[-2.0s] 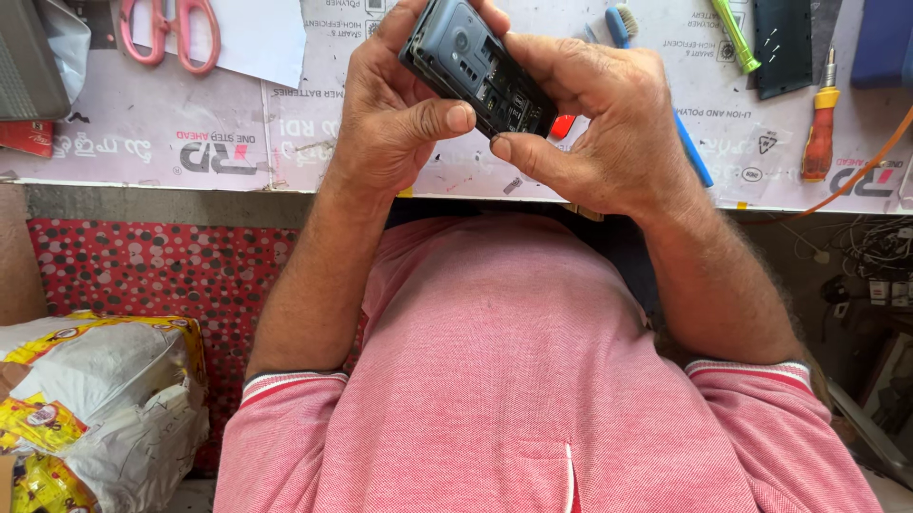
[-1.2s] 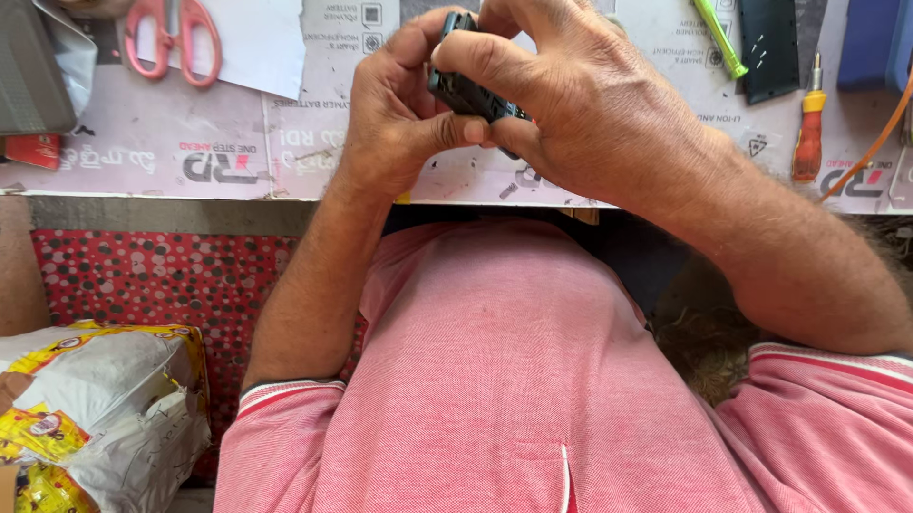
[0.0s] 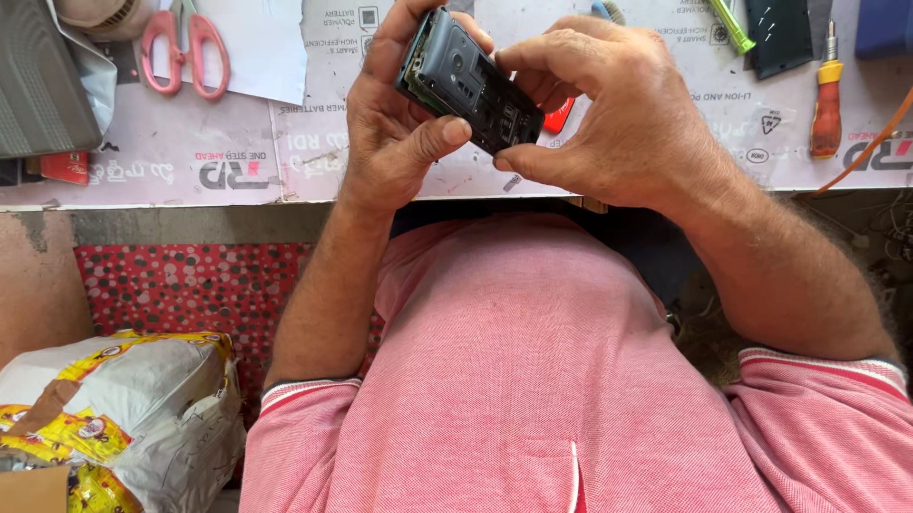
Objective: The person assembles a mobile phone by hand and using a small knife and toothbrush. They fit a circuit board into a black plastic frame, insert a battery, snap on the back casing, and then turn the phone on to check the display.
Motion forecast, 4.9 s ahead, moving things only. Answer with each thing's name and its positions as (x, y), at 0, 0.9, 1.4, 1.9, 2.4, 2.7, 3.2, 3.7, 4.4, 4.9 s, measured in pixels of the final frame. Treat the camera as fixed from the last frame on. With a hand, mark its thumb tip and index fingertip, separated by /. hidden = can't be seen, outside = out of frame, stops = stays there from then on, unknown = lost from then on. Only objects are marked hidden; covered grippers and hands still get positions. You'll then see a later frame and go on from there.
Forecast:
phone body with green circuit board: (459, 90) (494, 106) (516, 68) (505, 86) (492, 81) (487, 89) (480, 80) (476, 95) (451, 124) (438, 122)
black plastic phone frame: (474, 84) (504, 107) (525, 68) (515, 83) (503, 79) (508, 82) (504, 73) (493, 84) (460, 124) (441, 122)
left hand: (470, 132)/outside (518, 140)/(483, 122) (519, 151)/(524, 155) (511, 107)/outside (505, 113)/outside (513, 130)/(486, 3) (497, 107)/(483, 3) (473, 91)/(473, 17) (418, 125)/(461, 21) (398, 112)/(452, 37)
right hand: (504, 154)/(502, 68) (526, 89)/(521, 0) (532, 124)/outside (499, 134)/outside (507, 148)/outside (517, 144)/outside (510, 126)/(504, 1) (497, 135)/(503, 12) (601, 93)/(610, 47) (706, 40)/(706, 10)

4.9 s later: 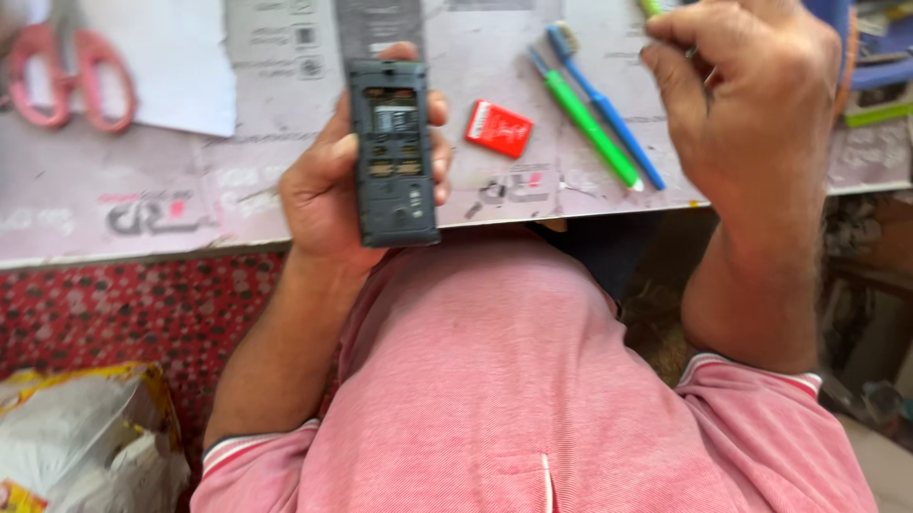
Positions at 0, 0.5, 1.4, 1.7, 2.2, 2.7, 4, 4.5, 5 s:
phone body with green circuit board: (391, 152) (402, 169) (402, 177) (404, 181) (410, 186) (437, 148) (418, 144) (436, 143) (449, 158)
black plastic phone frame: (394, 152) (406, 167) (399, 179) (402, 182) (413, 188) (443, 144) (538, 39) (596, 54) (596, 54)
green utility knife: (588, 123) (588, 123) (580, 101) (659, 149) (636, 153) (499, 105) stops
left hand: (346, 147)/(401, 59) (351, 161)/(429, 86) (360, 156)/(453, 107) (362, 154)/(460, 113) (377, 172)/(472, 119) (431, 162)/(406, 56) (384, 118)/(428, 50) (387, 104)/(456, 92) (414, 107)/(478, 113)
right hand: (656, 69)/(657, 41) (657, 69)/(659, 53) (603, 88)/(614, 69) (609, 151)/(601, 120) (573, 126)/(577, 98) (478, 213)/(494, 80) (525, 98)/outside (493, 144)/(491, 109) (496, 166)/(459, 130)

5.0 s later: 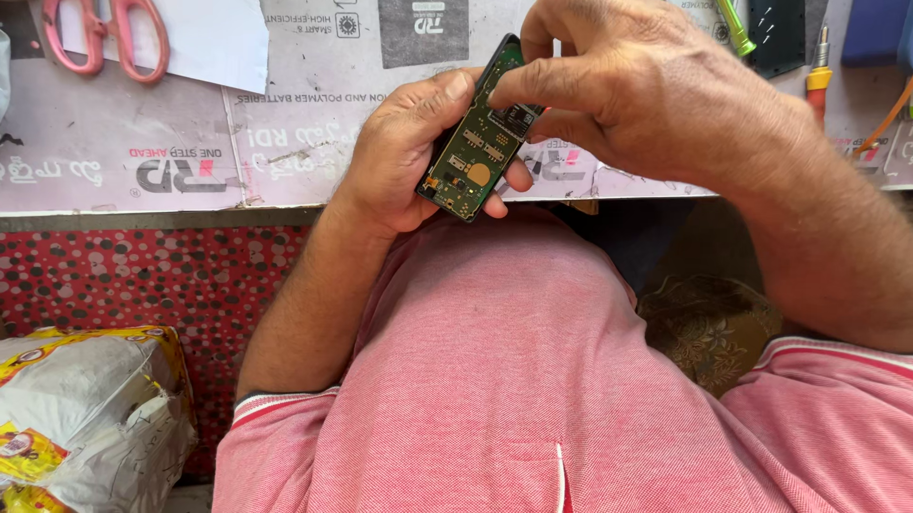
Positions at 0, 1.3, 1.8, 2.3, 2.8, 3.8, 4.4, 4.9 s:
phone body with green circuit board: (485, 131) (487, 143) (488, 145) (476, 57) (479, 81) (476, 88) (473, 96) (475, 100)
left hand: (453, 75)/(517, 85) (463, 113)/(524, 104) (462, 117)/(525, 109) (439, 85)/(469, 50) (484, 121)/(474, 53) (472, 119)/(472, 60) (469, 124)/(474, 73) (471, 131)/(471, 64)
right hand: (534, 140)/(501, 99) (514, 106)/(512, 97) (515, 118)/(510, 86) (525, 72)/(531, 49) (531, 102)/(520, 76) (540, 118)/(509, 79) (519, 107)/(508, 94) (516, 122)/(510, 101)

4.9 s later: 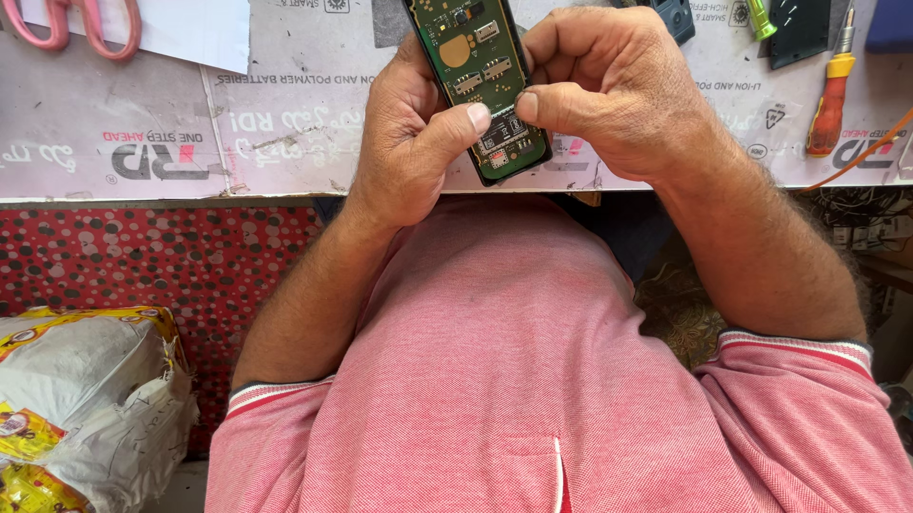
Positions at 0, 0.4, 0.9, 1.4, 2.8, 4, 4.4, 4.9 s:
phone body with green circuit board: (478, 83) (479, 85) (482, 85) (466, 65) (418, 58) (420, 72) (430, 67) (419, 72)
black plastic phone frame: (671, 14) (671, 14) (671, 14) (671, 14) outside (464, 9) outside (509, 39)
left hand: (473, 118)/(475, 43) (484, 125)/(474, 42) (489, 129)/(475, 45) (451, 72)/(477, 16) (353, 24)/outside (473, 91)/outside (486, 80)/outside (342, 30)/(436, 15)
right hand: (521, 109)/(516, 85) (523, 108)/(516, 80) (524, 118)/(518, 77) (505, 104)/(495, 66) (631, 29)/outside (548, 43)/outside (449, 27)/outside (575, 63)/outside

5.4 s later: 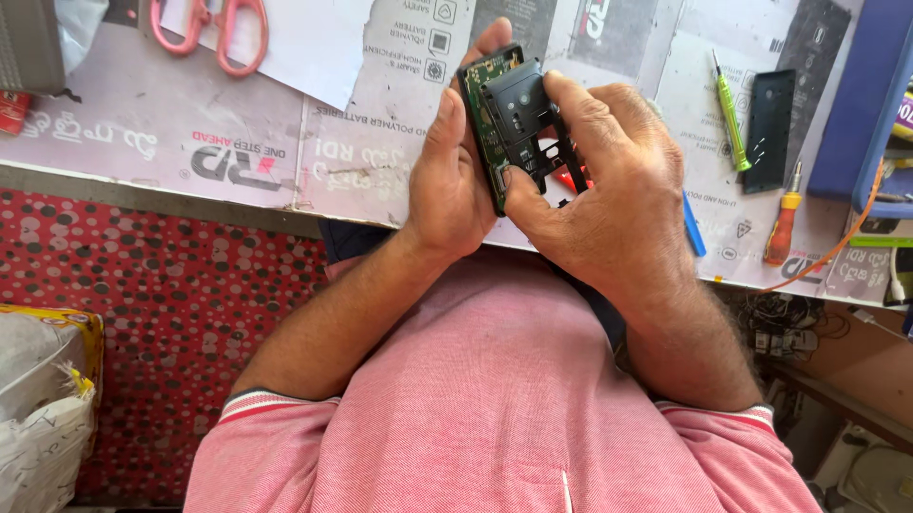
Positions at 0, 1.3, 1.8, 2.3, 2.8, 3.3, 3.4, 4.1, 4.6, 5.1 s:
phone body with green circuit board: (495, 131) (506, 130) (503, 135) (498, 146) (518, 153) (540, 177) (540, 177) (541, 178) (539, 168) (541, 165)
black plastic phone frame: (534, 140) (513, 128) (509, 133) (501, 145) (521, 152) (543, 176) (543, 176) (544, 177) (542, 167) (545, 164)
left hand: (441, 92)/(499, 41) (454, 104)/(501, 54) (481, 109)/(496, 63) (469, 101)/(488, 77) (501, 100)/(514, 99) (529, 113)/(517, 148) (528, 113)/(519, 148) (526, 116)/(518, 147) (522, 108)/(516, 143) (528, 108)/(519, 144)
right hand: (519, 170)/(551, 84) (507, 161)/(536, 72) (498, 161)/(523, 78) (549, 196)/(564, 133) (554, 212)/(542, 168) (583, 228)/(561, 195) (587, 216)/(563, 191) (572, 185)/(557, 187) (567, 222)/(552, 182) (566, 219)/(552, 174)

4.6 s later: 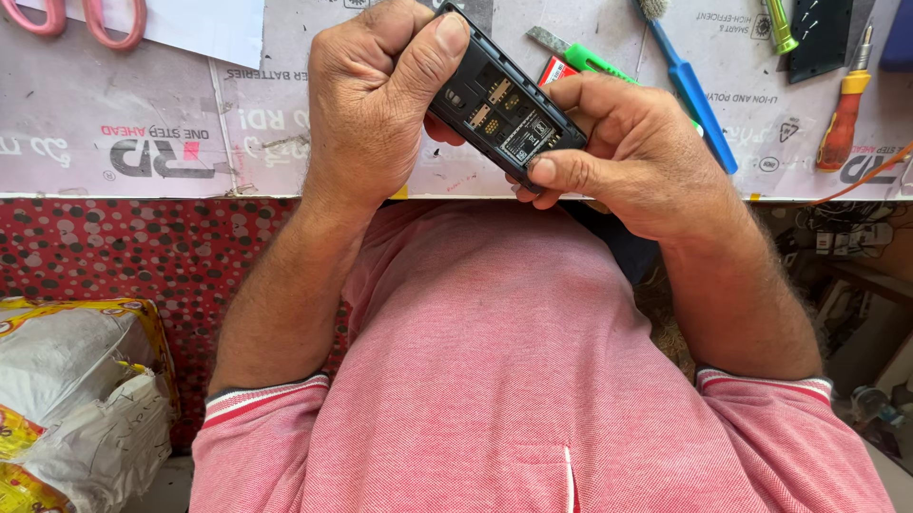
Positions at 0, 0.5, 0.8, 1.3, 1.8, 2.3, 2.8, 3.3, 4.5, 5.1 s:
phone body with green circuit board: (495, 101) (497, 97) (497, 95) (500, 86) (518, 69) (509, 95) (520, 62) (518, 70) (410, 30) (444, 43)
black plastic phone frame: (496, 100) (498, 96) (498, 93) (502, 84) (515, 77) (509, 100) (520, 58) (518, 78) (412, 28) (446, 42)
left hand: (452, 24)/(460, 72) (457, 23)/(464, 73) (462, 23)/(467, 66) (484, 67)/(470, 21) (474, 64)/(463, 43) (456, 35)/(461, 41) (441, 14)/outside (470, 85)/(467, 44) outside (328, 10)/(474, 13)
right hand: (539, 165)/(522, 115) (537, 162)/(520, 105) (535, 161)/(523, 98) (541, 154)/(528, 90) (580, 112)/(577, 82) (585, 107)/(563, 85) (555, 110)/(566, 67) (568, 101)/(568, 56) (455, 134)/(462, 121) (436, 152)/(441, 94)

